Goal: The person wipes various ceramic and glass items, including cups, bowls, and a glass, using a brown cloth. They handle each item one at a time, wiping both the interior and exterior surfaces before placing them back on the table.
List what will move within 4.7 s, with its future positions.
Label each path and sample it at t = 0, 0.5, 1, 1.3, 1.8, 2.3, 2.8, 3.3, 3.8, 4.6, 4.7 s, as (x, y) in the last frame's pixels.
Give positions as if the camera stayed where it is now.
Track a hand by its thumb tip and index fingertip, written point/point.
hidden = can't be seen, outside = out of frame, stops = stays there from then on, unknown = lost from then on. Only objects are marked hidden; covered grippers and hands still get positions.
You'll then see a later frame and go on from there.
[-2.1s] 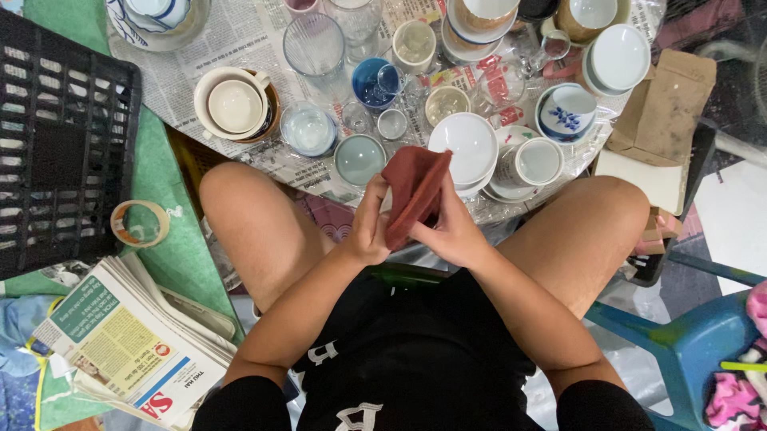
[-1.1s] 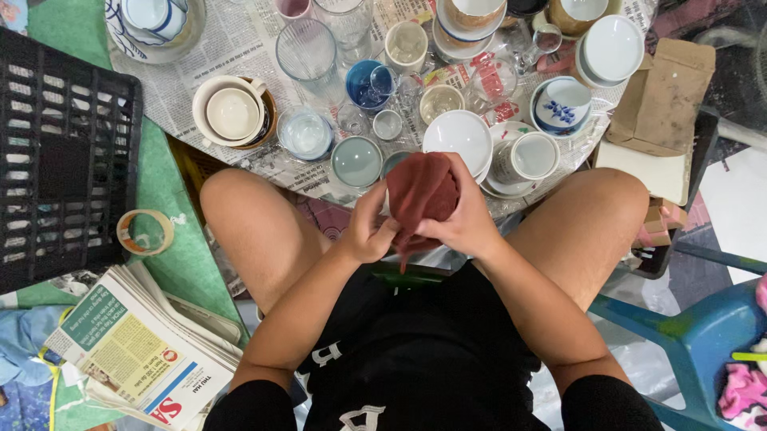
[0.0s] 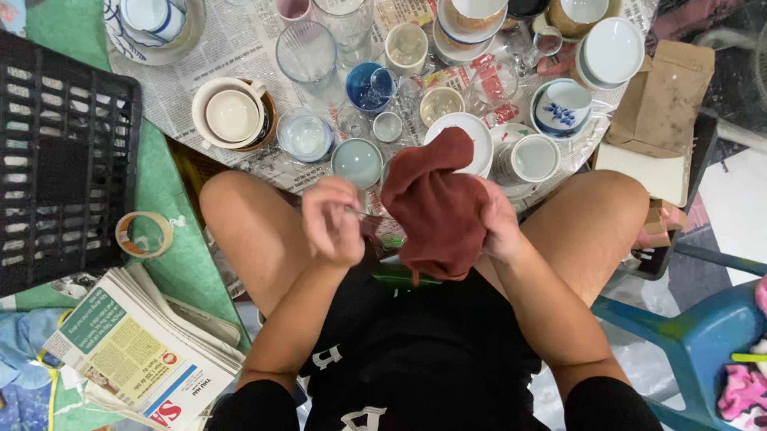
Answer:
reddish-brown cloth: (436, 207) (413, 208) (411, 228) (410, 226) (397, 218) (422, 206) (405, 225) (403, 220) (413, 207) (431, 206) (434, 215)
left hand: (351, 215)/(345, 195) (365, 230)/(377, 184) (379, 221)/(397, 211) (367, 213)/(397, 189) (356, 202)/(385, 175) (370, 205)/(395, 171) (366, 224)/(393, 192) (365, 182)/(395, 176) (388, 193)/(388, 179) (455, 256)/(391, 183) (448, 266)/(399, 181)
right hand: (496, 209)/(443, 180) (447, 233)/(422, 200) (450, 183)/(424, 185) (455, 197)/(423, 183) (437, 223)/(411, 187) (446, 168)/(421, 166) (451, 237)/(421, 197) (427, 192)/(406, 185) (457, 210)/(426, 172) (455, 202)/(418, 172) (453, 215)/(418, 180)

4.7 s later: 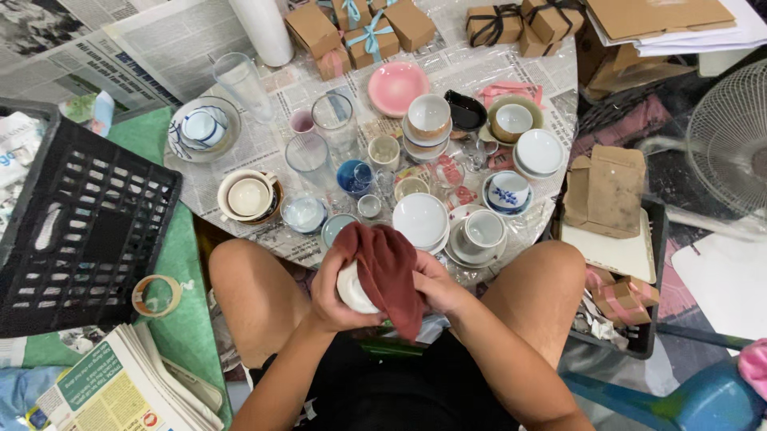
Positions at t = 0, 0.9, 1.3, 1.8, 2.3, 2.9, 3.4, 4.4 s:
reddish-brown cloth: (385, 269) (373, 296) (366, 291) (355, 257) (352, 260) (362, 250) (386, 259) (374, 337)
small white bowl with teal center: (360, 287) (249, 211) (238, 106) (272, 123) (262, 109) (262, 124) stops
pink cup with blue characters: (302, 123) (302, 123) (302, 123) (302, 123) (302, 123) (305, 113) (209, 61) (354, 287)
left hand: (393, 313)/(351, 236) (221, 218)/(224, 176) (257, 124)/(226, 87) (273, 144)/(272, 111) (271, 119)/(276, 96) (307, 124)/(309, 89) (203, 66)/(177, 20) (334, 291)/(365, 261)
right hand: (402, 272)/(377, 245) (379, 284)/(362, 282) (372, 285)/(358, 279) (369, 268)/(343, 258) (366, 275)/(345, 260) (355, 251)/(350, 227) (366, 264)/(373, 230) (393, 303)/(366, 283)

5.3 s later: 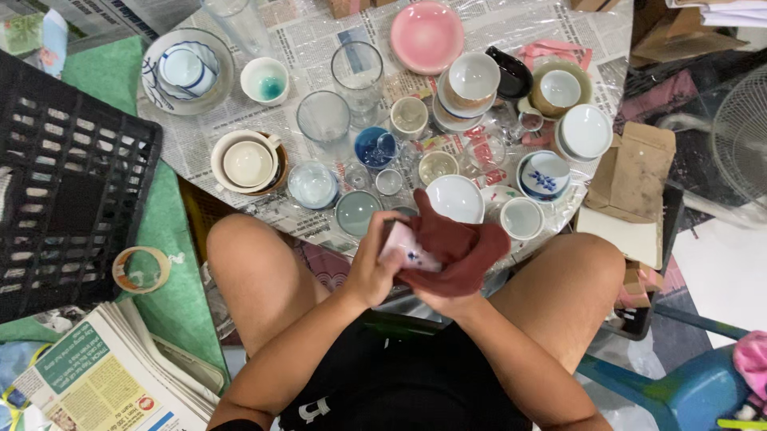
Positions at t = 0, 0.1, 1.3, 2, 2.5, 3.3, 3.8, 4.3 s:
reddish-brown cloth: (455, 249) (449, 256) (466, 248) (443, 246) (379, 267) (436, 257) (411, 256) (401, 243)
pink cup with blue characters: (409, 249) (403, 249) (393, 255) (397, 229) (400, 240) (405, 259) (385, 245) (365, 231)
left hand: (398, 251)/(402, 223) (385, 232)/(408, 224) (355, 244)/(398, 227) (351, 206)/(398, 207) (365, 213)/(409, 216) (417, 277)/(411, 236) (382, 230)/(391, 198) (344, 220)/(399, 199)
right hand: (401, 265)/(429, 211) (396, 268)/(411, 226) (431, 272)/(425, 226) (483, 234)/(469, 209) (384, 393)/(353, 314) (408, 283)/(398, 220) (407, 267)/(442, 227) (427, 292)/(428, 272)

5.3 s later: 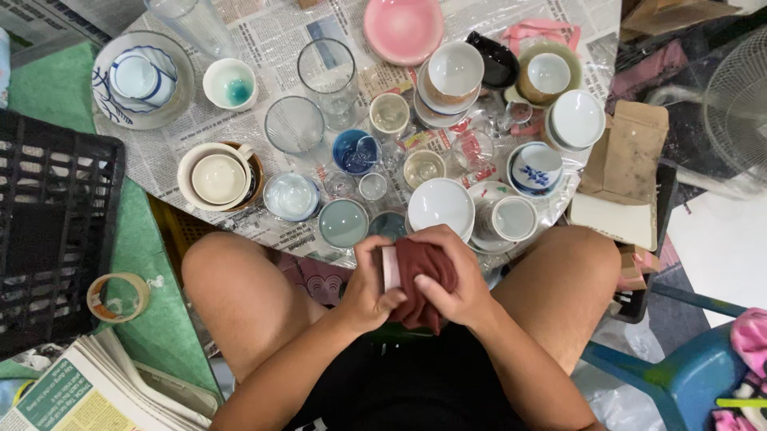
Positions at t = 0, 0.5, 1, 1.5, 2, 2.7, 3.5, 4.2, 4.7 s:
reddish-brown cloth: (421, 281) (445, 309) (436, 301) (423, 281) (429, 267) (448, 294) (417, 276) (410, 274) (414, 281)
pink cup with blue characters: (393, 268) (413, 289) (408, 286) (396, 269) (404, 257) (418, 290) (367, 253) (370, 277) (373, 288)
left hand: (399, 301)/(382, 241) (420, 315)/(413, 262) (416, 312)/(402, 256) (398, 296)/(393, 251) (416, 285)/(400, 240) (430, 300)/(426, 259) (336, 251)/(381, 222) (366, 275)/(388, 257) (368, 296)/(374, 261)
right hand: (417, 280)/(416, 238) (448, 252)/(423, 254) (446, 283)/(438, 246) (405, 308)/(431, 257) (432, 273)/(442, 239) (452, 236)/(414, 234) (440, 246)/(433, 246) (402, 318)/(399, 282) (404, 317)/(389, 293)

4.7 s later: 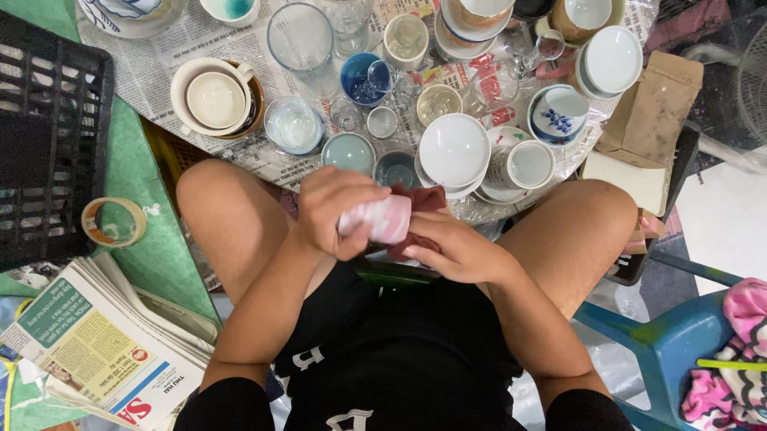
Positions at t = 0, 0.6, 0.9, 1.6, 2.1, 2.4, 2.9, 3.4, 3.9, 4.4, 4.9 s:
reddish-brown cloth: (419, 218) (422, 206) (420, 228) (465, 202) (418, 206) (434, 212) (410, 214) (424, 220) (437, 226) (445, 217) (427, 223)
pink cup with blue characters: (378, 219) (377, 193) (390, 194) (391, 188) (390, 188) (406, 203) (384, 203) (393, 205) (403, 211) (404, 198) (398, 200)
left hand: (372, 226)/(380, 191) (321, 181)/(380, 168) (364, 211)/(387, 163) (397, 229)/(394, 153) (420, 223)/(406, 162) (403, 219)/(409, 175) (388, 207)/(399, 172) (396, 208)/(408, 184) (423, 235)/(402, 180) (402, 221)/(386, 167) (397, 191)/(424, 193)
right hand: (408, 253)/(392, 229) (408, 241)/(403, 213) (433, 220)/(413, 206) (532, 202)/(474, 146) (444, 263)/(419, 195) (447, 219)/(438, 148) (403, 251)/(410, 217) (420, 228)/(429, 184) (448, 183)/(419, 179) (417, 212)/(436, 154) (407, 235)/(420, 198)

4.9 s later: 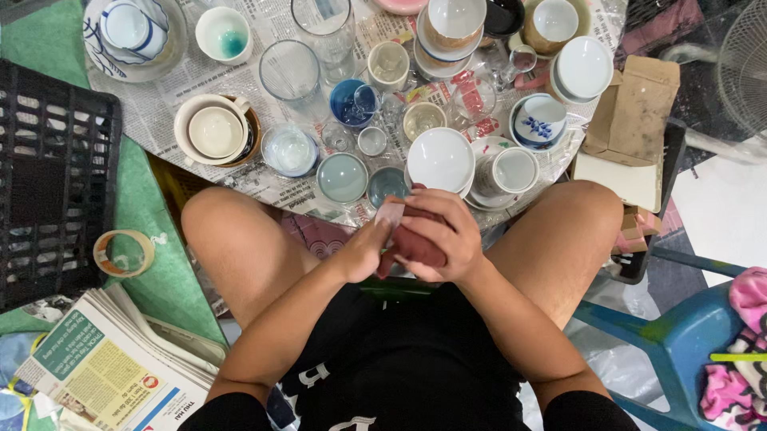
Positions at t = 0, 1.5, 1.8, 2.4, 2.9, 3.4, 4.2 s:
reddish-brown cloth: (416, 239) (436, 241) (421, 226) (421, 203) (411, 215) (431, 243) (404, 249)
pink cup with blue characters: (391, 218) (397, 217) (402, 224) (385, 208) (376, 221) (398, 218) (180, 130)
left hand: (389, 210)/(416, 209) (413, 247)/(394, 188) (418, 230)/(389, 195) (405, 235)/(379, 173) (382, 224)/(387, 207) (392, 237)/(405, 206) (179, 139)/(119, 94)
right hand: (398, 252)/(407, 216) (456, 191)/(410, 171) (440, 254)/(431, 168) (441, 224)/(434, 178) (403, 257)/(406, 237) (430, 251)/(414, 232) (418, 229)/(411, 187)

